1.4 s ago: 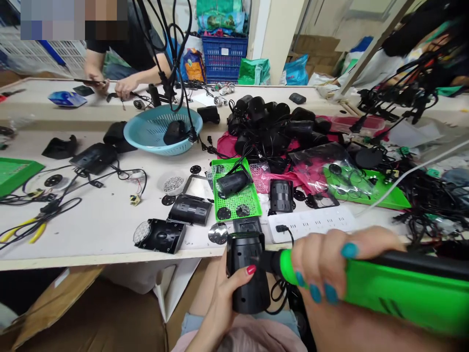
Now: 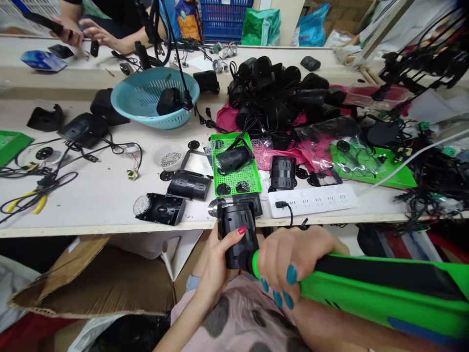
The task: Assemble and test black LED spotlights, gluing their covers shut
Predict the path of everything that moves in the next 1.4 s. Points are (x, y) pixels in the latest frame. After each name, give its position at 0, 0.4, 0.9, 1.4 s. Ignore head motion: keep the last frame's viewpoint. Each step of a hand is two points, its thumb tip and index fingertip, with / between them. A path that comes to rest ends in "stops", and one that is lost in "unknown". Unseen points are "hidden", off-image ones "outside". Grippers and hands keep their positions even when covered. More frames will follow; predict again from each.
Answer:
green electric screwdriver: (366, 288) (382, 260) (361, 216) (353, 124)
black LED spotlight with cord: (237, 235) (228, 229) (232, 220) (231, 225)
left hand: (240, 229)/(238, 217) (229, 222)/(231, 213) (235, 212)/(230, 202) (228, 213)/(244, 217)
right hand: (330, 268)/(297, 288) (393, 256)/(353, 242) (411, 218)/(316, 196) (317, 199)/(321, 179)

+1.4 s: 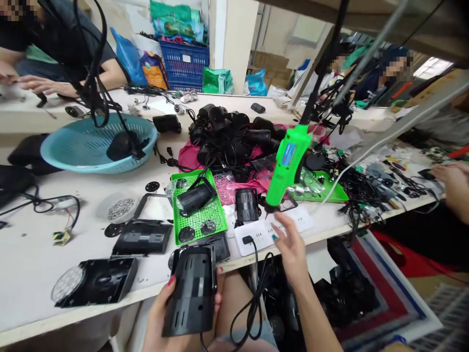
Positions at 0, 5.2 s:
black LED spotlight with cord: (191, 290) (182, 282)
left hand: (186, 276)/(207, 274) (151, 280)/(165, 254)
right hand: (276, 235)/(276, 214) (264, 235)/(264, 227)

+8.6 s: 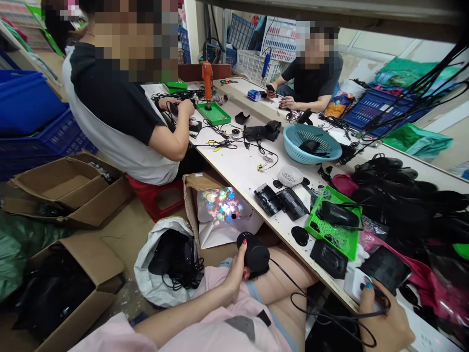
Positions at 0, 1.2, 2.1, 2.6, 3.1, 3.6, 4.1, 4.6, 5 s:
black LED spotlight with cord: (254, 254) hidden (263, 255) (259, 254) (261, 254) (268, 253) (277, 252) (284, 248) (283, 250)
right hand: (367, 287)/(374, 281) (369, 287)/(376, 282) (261, 278)/(260, 239) (263, 268)/(263, 241) (262, 264)/(265, 243) (271, 263)/(273, 242) (288, 261)/(285, 246) (303, 251)/(295, 247) (287, 268)/(296, 246)

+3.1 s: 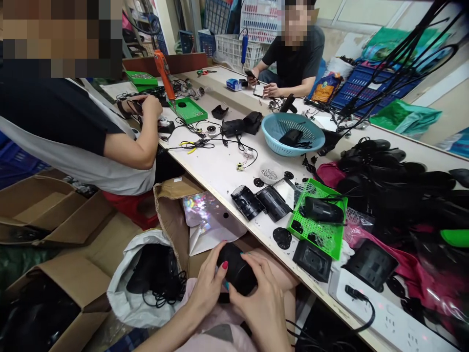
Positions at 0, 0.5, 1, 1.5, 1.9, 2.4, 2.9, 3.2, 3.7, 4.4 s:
green electric screwdriver: (457, 238) (457, 238) (457, 238) (457, 238) (457, 238) (457, 238) outside outside outside hidden
black LED spotlight with cord: (237, 269) (244, 268) (253, 266) (262, 259) (262, 262) (246, 268) (280, 269) (284, 263) (271, 264) (237, 292)
left hand: (227, 261)/(226, 243) (226, 255)/(235, 249) (240, 238)/(244, 248) (247, 231)/(257, 238) (249, 231)/(258, 239) (240, 245)/(253, 252) (277, 247)/(286, 259) (279, 235)/(295, 255) (273, 247)/(268, 242) (237, 276)/(245, 274)
right hand: (237, 281)/(241, 256) (247, 279)/(251, 254) (264, 277)/(265, 255) (281, 263)/(275, 255) (264, 283)/(274, 256) (316, 272)/(311, 257) unknown

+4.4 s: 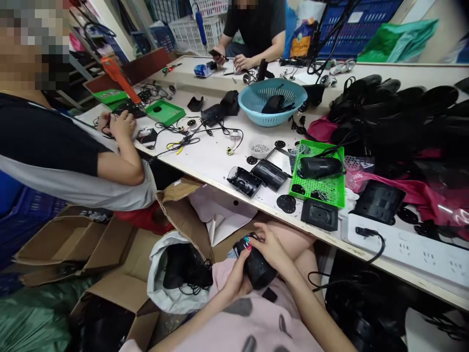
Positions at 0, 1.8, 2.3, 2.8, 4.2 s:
black LED spotlight with cord: (256, 262) (261, 296) (263, 305) (263, 274) hidden
right hand: (250, 239)/(253, 225) (237, 271)/(240, 248) (235, 270)/(243, 246) (241, 246)/(246, 228) outside

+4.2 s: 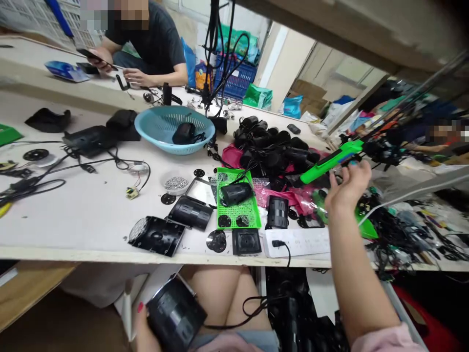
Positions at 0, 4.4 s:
green electric screwdriver: (331, 161) (337, 333)
right hand: (346, 167)/(354, 157) (376, 311)/(352, 341)

